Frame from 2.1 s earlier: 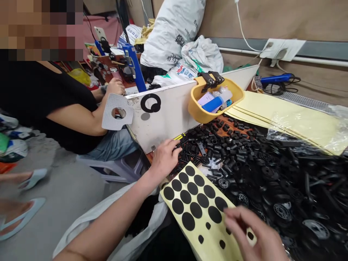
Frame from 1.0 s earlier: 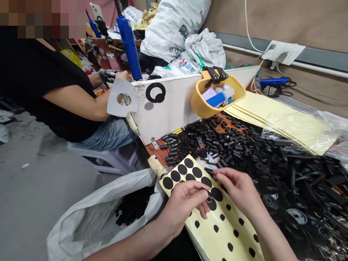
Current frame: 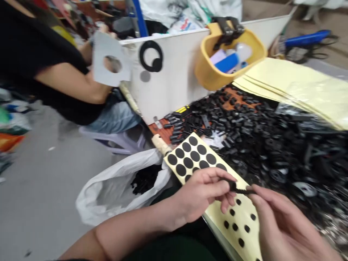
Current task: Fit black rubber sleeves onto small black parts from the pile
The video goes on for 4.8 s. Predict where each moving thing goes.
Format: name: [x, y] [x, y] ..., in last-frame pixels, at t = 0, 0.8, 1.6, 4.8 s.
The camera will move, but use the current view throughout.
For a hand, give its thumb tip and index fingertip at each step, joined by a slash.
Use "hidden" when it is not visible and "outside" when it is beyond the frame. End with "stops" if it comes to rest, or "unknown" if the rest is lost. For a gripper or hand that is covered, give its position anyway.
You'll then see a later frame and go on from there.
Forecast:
black rubber sleeve: [229, 186] [245, 195] [247, 200] hidden
small black ribbed pin: [243, 191] [255, 202] hidden hidden
left hand: [239, 187]/[237, 185] [249, 203]/[252, 198] [252, 205]/[260, 206] [176, 116]/[179, 114]
right hand: [257, 198]/[263, 194] [257, 207]/[257, 209] [259, 208]/[255, 218] [229, 168]/[225, 174]

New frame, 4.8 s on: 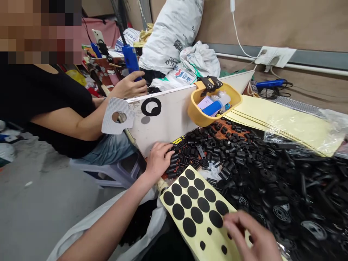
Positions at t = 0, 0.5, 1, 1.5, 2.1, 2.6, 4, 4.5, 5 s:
black rubber sleeve: hidden hidden hidden [263, 228] [261, 245] [264, 250] [179, 165] hidden hidden
small black ribbed pin: hidden hidden [250, 229] [278, 237] [273, 254] hidden hidden hidden hidden
left hand: [172, 149]/[175, 147] [184, 180]/[190, 182] [226, 157]/[225, 156] [266, 221]/[262, 224] [266, 253]/[271, 249] [264, 253]/[279, 257] [180, 171]/[180, 168] [173, 157]/[175, 155] [173, 164]/[178, 164]
right hand: [228, 208]/[225, 215] [211, 168]/[210, 168] [256, 224]/[253, 219] [287, 244]/[290, 238] [276, 256]/outside [278, 260]/outside unknown

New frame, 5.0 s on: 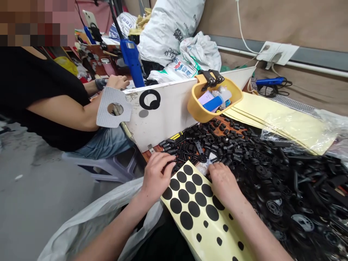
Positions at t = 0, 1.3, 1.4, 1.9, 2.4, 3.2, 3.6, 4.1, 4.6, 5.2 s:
black rubber sleeve: hidden [258, 241] [256, 242] [264, 256] outside outside [268, 257] outside outside outside
left hand: [172, 159]/[176, 159] [261, 246]/[272, 243] [261, 246]/[268, 245] outside outside outside outside outside outside outside
right hand: [214, 173]/[208, 176] [278, 253]/[277, 258] [275, 259]/[274, 259] [275, 260]/outside outside outside outside outside outside outside

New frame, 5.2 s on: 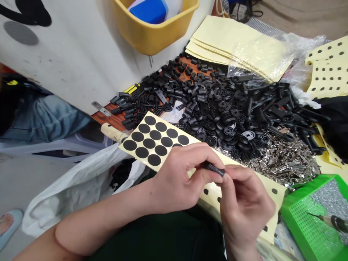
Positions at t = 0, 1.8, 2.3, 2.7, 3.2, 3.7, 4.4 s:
small black ribbed pin: hidden hidden hidden [199, 92] [221, 147] [217, 157] [230, 152]
left hand: [217, 169]/[223, 174] [123, 87]/[126, 89] [140, 116]/[146, 115] [157, 120]/[163, 121] [187, 108]/[189, 110] [198, 105]/[195, 102] [224, 154]/[229, 147]
right hand: [221, 173]/[222, 176] [181, 130]/[181, 132] [169, 104]/[173, 105] [195, 87]/[197, 87] [230, 137]/[226, 143] [226, 151]/[220, 152] [234, 155]/[229, 155]

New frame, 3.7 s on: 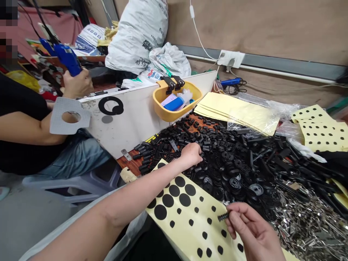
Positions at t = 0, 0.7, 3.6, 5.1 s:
black rubber sleeve: hidden [223, 207] [206, 227] [201, 214]
small black ribbed pin: [223, 217] [232, 212] hidden hidden
left hand: [204, 154]/[201, 152] [228, 213]/[232, 206] [215, 241]/[207, 226] [204, 219]/[204, 216]
right hand: [230, 210]/[227, 209] [237, 217]/[231, 216] [217, 236]/[212, 233] [209, 216]/[209, 221]

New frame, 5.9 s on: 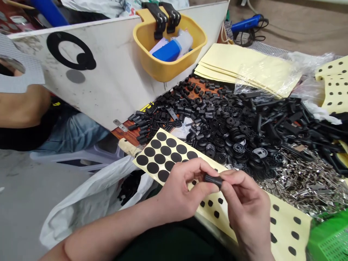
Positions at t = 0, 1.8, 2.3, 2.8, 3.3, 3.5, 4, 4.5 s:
black rubber sleeve: [213, 180] [167, 144] [133, 108] hidden hidden hidden hidden hidden
small black ribbed pin: hidden hidden hidden hidden hidden [218, 107] [241, 171] [259, 167]
left hand: [220, 187]/[215, 181] [172, 147]/[169, 141] [134, 109]/[136, 110] [139, 107]/[136, 107] [141, 123]/[142, 124] [149, 130]/[151, 132] [212, 123]/[208, 122] [226, 146]/[228, 142]

